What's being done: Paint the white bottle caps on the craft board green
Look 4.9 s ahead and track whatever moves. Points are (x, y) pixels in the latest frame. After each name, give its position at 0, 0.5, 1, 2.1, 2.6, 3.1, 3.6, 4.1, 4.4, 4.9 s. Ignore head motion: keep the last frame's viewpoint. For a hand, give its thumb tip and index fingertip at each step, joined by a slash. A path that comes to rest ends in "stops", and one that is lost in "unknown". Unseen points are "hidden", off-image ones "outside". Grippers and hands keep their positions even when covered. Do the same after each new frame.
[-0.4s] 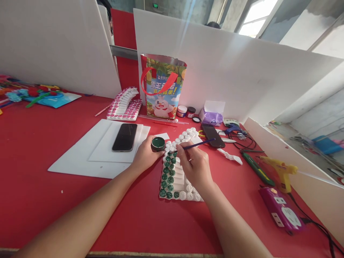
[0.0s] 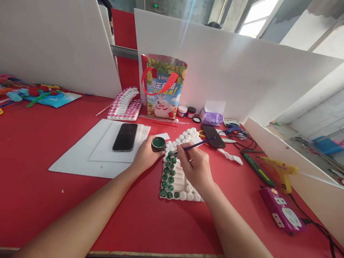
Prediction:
thin blue paintbrush: (195, 145) (195, 146) (195, 146) (218, 136) (215, 137) (218, 132) (218, 154) (212, 151) (212, 150) (219, 148)
left hand: (164, 151)/(159, 140) (164, 151)/(159, 140) (164, 151)/(159, 140) (165, 152)/(160, 142) (166, 149)/(160, 140) (164, 144)/(157, 134) stops
right hand: (179, 147)/(178, 154) (178, 147)/(177, 154) (178, 148)/(177, 155) (218, 129)/(210, 133) (212, 131)/(207, 135) (208, 126)/(209, 131) (208, 142)/(201, 136) (205, 140)/(199, 135) (207, 139)/(201, 134) (215, 137)/(210, 132)

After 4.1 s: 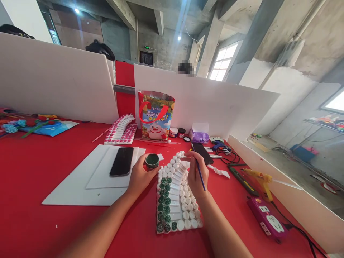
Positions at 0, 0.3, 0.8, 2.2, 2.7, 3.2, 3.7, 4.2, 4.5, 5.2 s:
thin blue paintbrush: (198, 168) (199, 166) (205, 164) (198, 168) (205, 167) (198, 160) (188, 165) (184, 165) stops
right hand: (192, 158)/(188, 154) (194, 157)/(189, 153) (200, 155)/(196, 151) (193, 158)/(189, 154) (199, 157)/(193, 150) (193, 156)/(189, 155) (179, 162)/(177, 163) (174, 164)/(172, 166) stops

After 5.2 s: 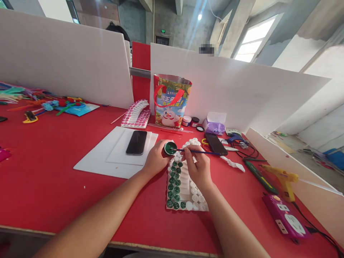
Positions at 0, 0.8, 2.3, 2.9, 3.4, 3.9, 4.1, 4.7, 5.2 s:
right hand: (187, 150)/(185, 152) (201, 140)/(200, 148) (194, 148)/(193, 155) (194, 148)/(192, 154) (192, 148)/(191, 154) stops

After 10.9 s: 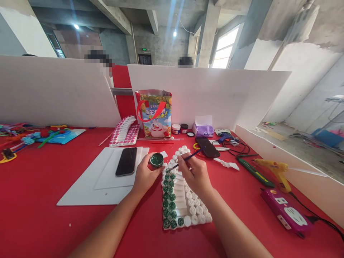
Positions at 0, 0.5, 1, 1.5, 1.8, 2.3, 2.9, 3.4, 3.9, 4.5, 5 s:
right hand: (180, 157)/(180, 166) (173, 160)/(170, 164) (171, 162)/(168, 166) (185, 153)/(183, 160) (184, 156)/(184, 165) (180, 158)/(180, 167) (180, 158)/(179, 167) (180, 157)/(181, 168) (179, 158)/(179, 165) (177, 160)/(177, 167) (177, 160)/(177, 168)

